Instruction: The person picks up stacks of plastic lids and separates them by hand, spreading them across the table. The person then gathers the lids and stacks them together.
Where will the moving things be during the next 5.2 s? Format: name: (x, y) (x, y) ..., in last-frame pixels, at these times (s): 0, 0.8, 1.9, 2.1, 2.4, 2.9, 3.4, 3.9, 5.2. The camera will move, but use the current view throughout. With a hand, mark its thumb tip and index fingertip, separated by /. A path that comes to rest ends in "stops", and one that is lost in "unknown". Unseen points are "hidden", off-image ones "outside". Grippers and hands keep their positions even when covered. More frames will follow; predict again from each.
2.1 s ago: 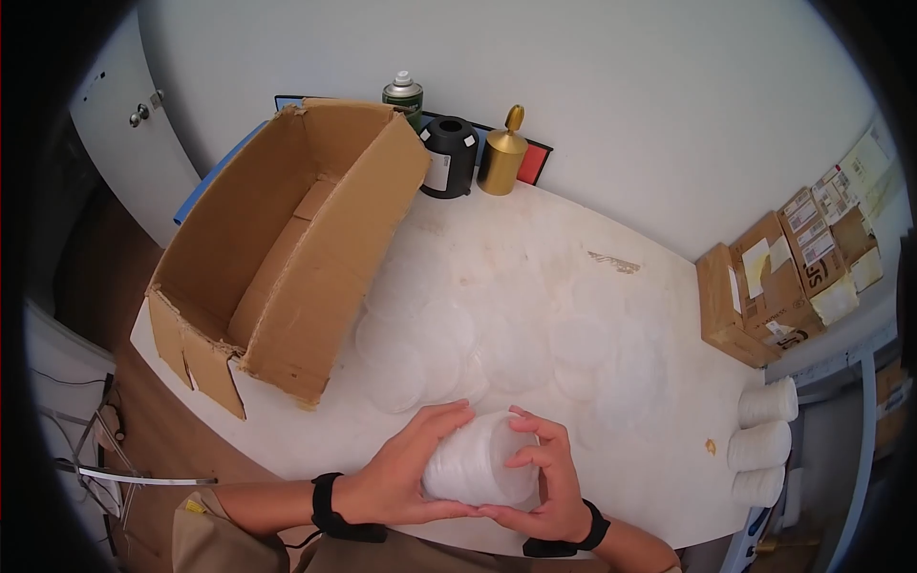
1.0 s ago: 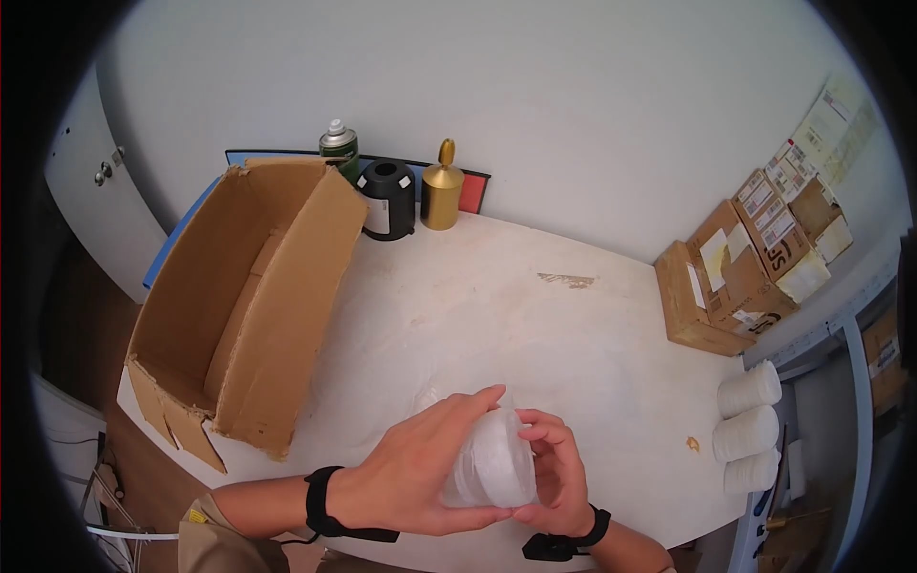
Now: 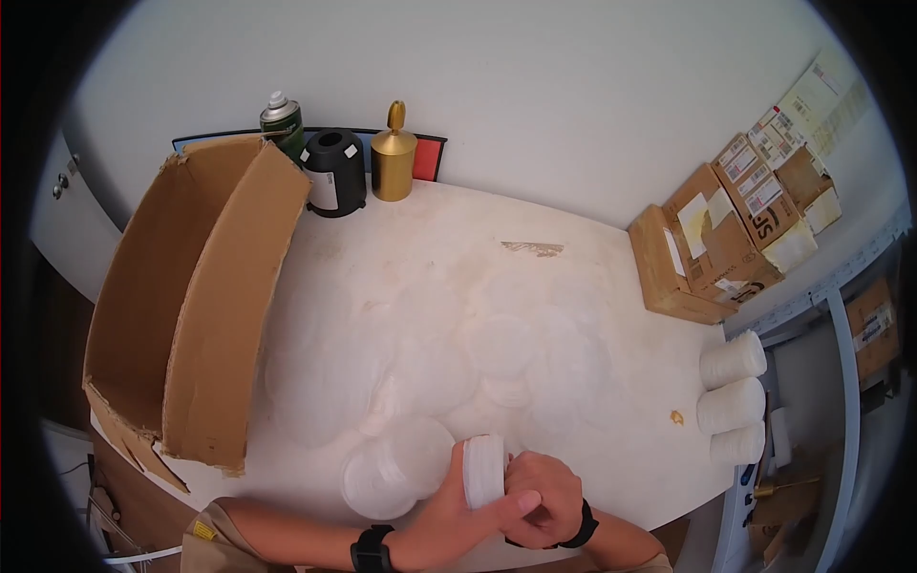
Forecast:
stack of translucent plastic lids: (484, 470) (468, 461) (468, 475) (468, 475) (467, 475) (464, 477) stops
left hand: (525, 509)/(493, 434) (487, 501)/(472, 420) (480, 499)/(487, 438) (478, 498)/(486, 438) (480, 499)/(486, 438) (479, 507)/(489, 439) (486, 506)/(493, 440) (483, 512)/(497, 443) (482, 516)/(497, 444)

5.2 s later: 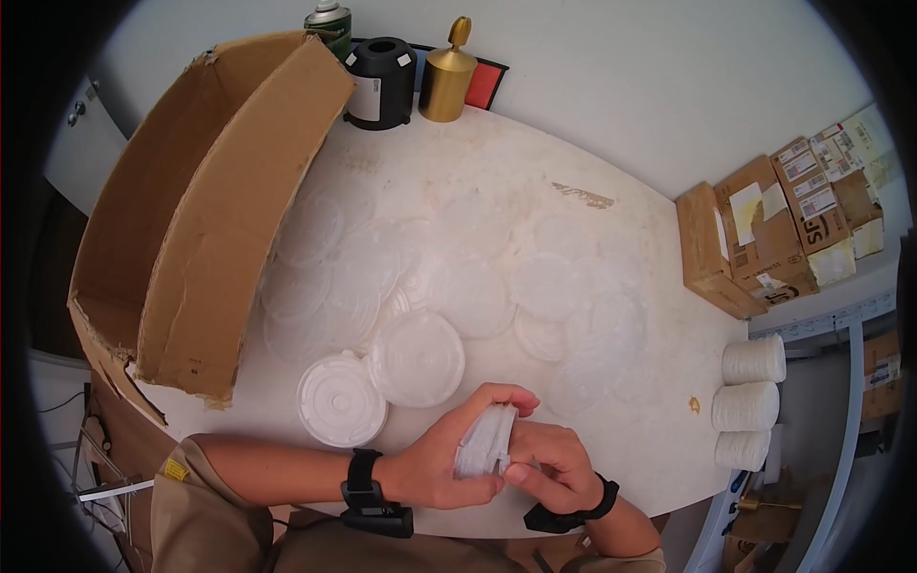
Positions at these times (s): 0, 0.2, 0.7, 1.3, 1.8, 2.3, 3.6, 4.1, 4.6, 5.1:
clear plastic lid: hidden hidden hidden (593, 396) (586, 379) hidden hidden hidden hidden hidden
left hand: (502, 482)/(530, 400) (504, 478)/(528, 397) (506, 479)/(533, 398) (496, 464)/(526, 397) (518, 469)/(529, 408) (522, 459)/(525, 396) (511, 447)/(521, 398) (504, 449)/(522, 398) (507, 463)/(526, 397) (506, 479)/(532, 399)
right hand: (508, 469)/(512, 471) (511, 469)/(514, 472) (502, 472)/(515, 472) (639, 397)/(639, 414) (652, 357)/(660, 349) (523, 475)/(532, 470) (529, 476)/(537, 474) (526, 478)/(531, 476) (509, 482)/(522, 479) (502, 481)/(515, 478)

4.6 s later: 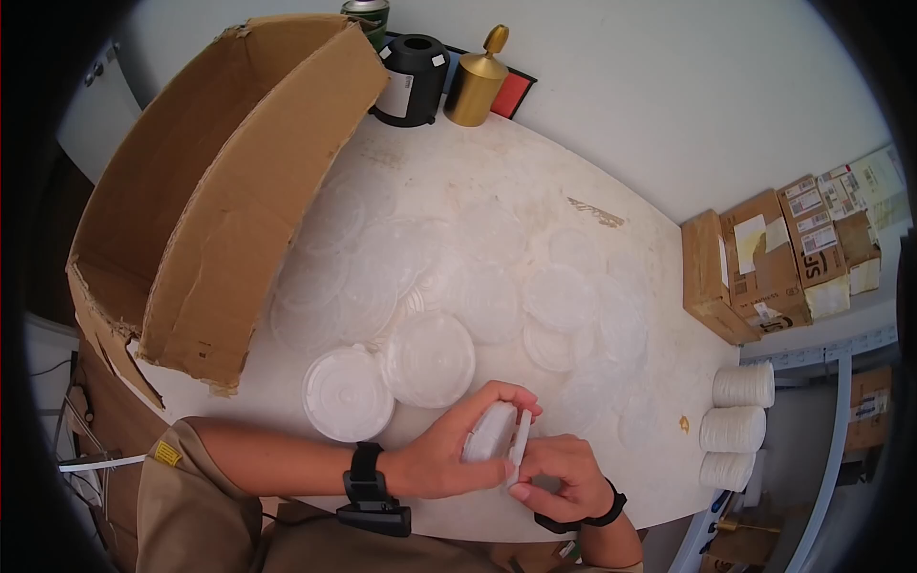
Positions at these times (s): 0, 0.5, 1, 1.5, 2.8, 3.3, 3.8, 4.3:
left hand: (514, 467)/(534, 404) (511, 482)/(540, 406) (495, 473)/(537, 405) (489, 463)/(536, 401) (494, 467)/(533, 394) (491, 464)/(532, 397) (505, 459)/(530, 394) (503, 443)/(533, 403)
right hand: (511, 486)/(525, 483) (505, 485)/(518, 482) (509, 482)/(518, 478) (624, 432)/(631, 429) (533, 449)/(541, 416) (519, 481)/(524, 458) (632, 386)/(637, 365) (557, 440)/(618, 362)

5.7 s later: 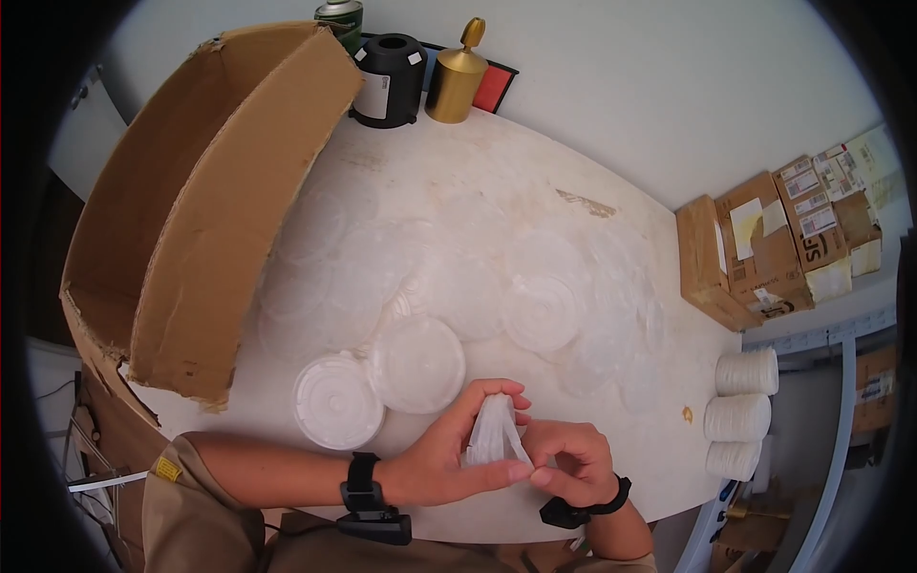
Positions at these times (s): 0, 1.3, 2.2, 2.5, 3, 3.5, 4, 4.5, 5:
stack of translucent plastic lids: (496, 433) (491, 431) (496, 433) (499, 428) (506, 428) (515, 436) (511, 439) (507, 441) (516, 439)
left hand: (523, 474)/(523, 390) (522, 468)/(526, 392) (524, 485)/(523, 392) (516, 472)/(521, 385) (522, 476)/(524, 386) (515, 455)/(521, 388) (512, 458)/(524, 394) (504, 466)/(524, 399) (520, 477)/(529, 405)
right hand: (530, 474)/(537, 471) (538, 442)/(543, 415) (502, 486)/(516, 477) (548, 465)/(558, 458) (536, 465)/(548, 446) (520, 478)/(534, 475) (516, 484)/(532, 480) (517, 486)/(529, 480) (512, 482)/(526, 470)

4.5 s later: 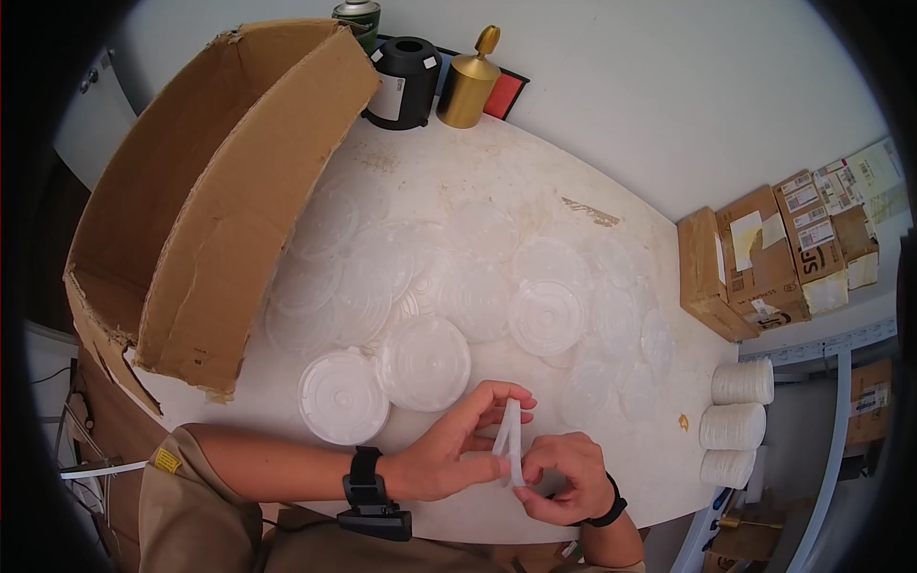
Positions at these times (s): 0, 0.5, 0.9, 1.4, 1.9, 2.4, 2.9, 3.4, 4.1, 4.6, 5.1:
clear plastic lid: hidden hidden hidden hidden hidden hidden hidden hidden hidden (544, 431) (669, 382)
left hand: (506, 465)/(528, 399) (522, 476)/(532, 405) (521, 485)/(534, 405) (527, 488)/(535, 409) (532, 493)/(539, 409) (522, 486)/(540, 407) (524, 489)/(540, 407) (523, 476)/(527, 391) (520, 459)/(506, 452) (512, 457)/(504, 455) (510, 453)/(501, 452)
right hand: (518, 485)/(531, 479) (514, 481)/(528, 469) (523, 475)/(530, 473) (529, 474)/(535, 471) (536, 469)/(537, 472) (533, 470)/(530, 473) (534, 472)/(537, 474) (539, 465)/(538, 468) (531, 453)/(536, 455) (548, 445)/(554, 449) (687, 388)/(682, 391)

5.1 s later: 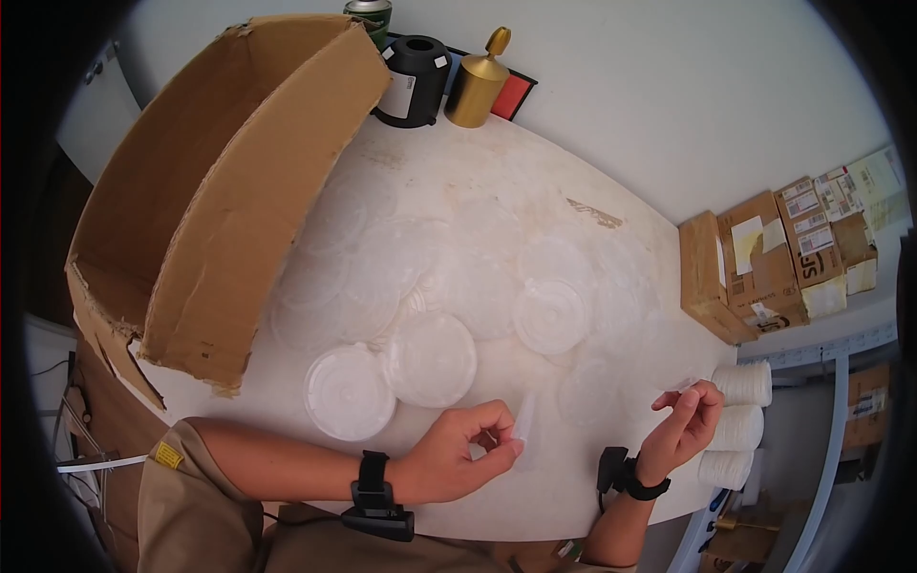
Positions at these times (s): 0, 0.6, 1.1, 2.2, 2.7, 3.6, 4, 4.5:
stack of translucent plastic lids: (431, 360) (431, 360) (431, 360) (431, 360) (431, 360) (431, 360) (463, 393) (541, 440)
left hand: (515, 449)/(506, 448) (520, 446)/(509, 445) (520, 446)/(510, 446) (518, 462)/(523, 447) (485, 469)/(523, 468) (435, 419)/(477, 329) (455, 446)/(515, 361) (551, 500)/(572, 391)
right hand: (688, 387)/(683, 390) (536, 452)/(554, 427) (608, 424)/(616, 426) (654, 371)/(647, 351) (577, 397)/(571, 379) (555, 412)/(549, 394) (554, 418)/(548, 394) (565, 415)/(528, 397)

